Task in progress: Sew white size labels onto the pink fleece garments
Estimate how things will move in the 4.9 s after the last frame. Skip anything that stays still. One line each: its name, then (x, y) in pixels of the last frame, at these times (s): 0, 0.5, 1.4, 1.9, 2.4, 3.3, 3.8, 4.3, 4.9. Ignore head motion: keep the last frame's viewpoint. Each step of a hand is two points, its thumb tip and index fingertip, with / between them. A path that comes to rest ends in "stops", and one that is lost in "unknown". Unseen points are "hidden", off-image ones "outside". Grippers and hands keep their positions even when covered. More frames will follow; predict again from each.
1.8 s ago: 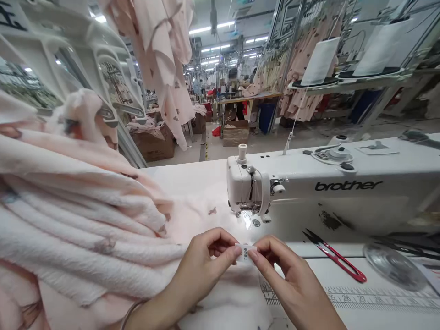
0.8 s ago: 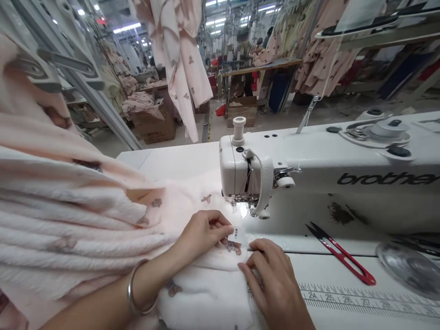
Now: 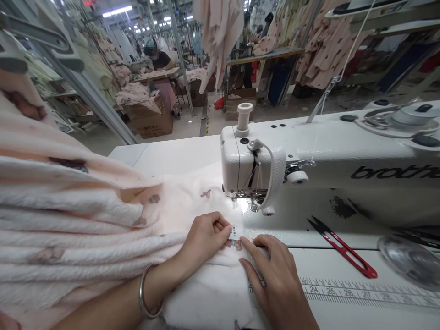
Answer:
small white size label: (234, 233) (235, 231) (235, 233) (234, 234) (233, 234) (233, 234) (232, 234) (231, 210) (233, 206)
pink fleece garment with bear print: (148, 221) (148, 221) (146, 221) (145, 221) (145, 221) (144, 221) (146, 220) (147, 212) (149, 212)
left hand: (231, 227)/(229, 232) (229, 230)/(227, 228) (226, 268)/(238, 242) (225, 269)/(238, 242) (225, 268)/(239, 242) (223, 269)/(238, 241) (225, 268)/(239, 241) (223, 245)/(234, 221) (224, 237)/(236, 215)
right hand: (249, 258)/(245, 240) (248, 257)/(243, 241) (249, 259)/(244, 242) (249, 258)/(243, 240) (250, 259)/(243, 240) (250, 261)/(243, 242) (257, 250)/(248, 234) unknown

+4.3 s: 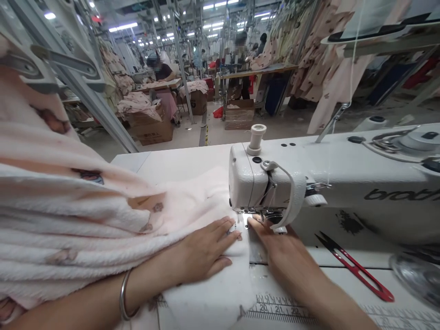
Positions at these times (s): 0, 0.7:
left hand: (230, 263)/(240, 236) (231, 254)/(242, 231)

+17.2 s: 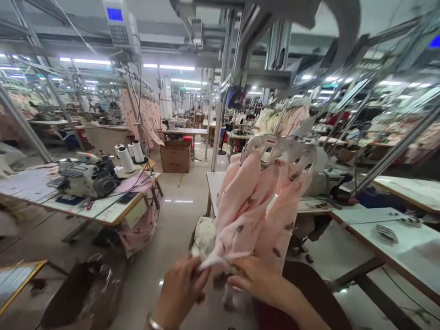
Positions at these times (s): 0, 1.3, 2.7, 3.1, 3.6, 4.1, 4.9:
pink fleece garment with bear print: (241, 225) (322, 201) (332, 190) (302, 203) (283, 198) (293, 194) (308, 194)
left hand: (205, 270)/(201, 279) (268, 193)/(256, 183) unknown
right hand: (228, 283)/(231, 277) (347, 205)/(330, 207) (364, 188)/(360, 198) (389, 210)/(391, 207) (327, 213)/(323, 210) (330, 229)/(327, 220) (354, 233)/(353, 222)

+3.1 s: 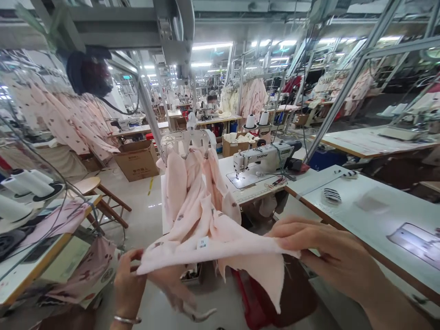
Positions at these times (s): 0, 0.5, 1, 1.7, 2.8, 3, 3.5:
pink fleece garment with bear print: (204, 229) (191, 221) (195, 217) (198, 222) (154, 249) (152, 256) (199, 206)
left hand: (151, 261)/(146, 253) (173, 243)/(172, 228) (165, 214)/(166, 206) (162, 221)/(163, 209) outside/(152, 313) outside/(145, 301) (205, 235)/(212, 220)
right hand: (289, 246)/(283, 255) (236, 237)/(238, 228) (242, 261)/(241, 244) (255, 285)/(245, 274) outside outside (212, 264)/(200, 249)

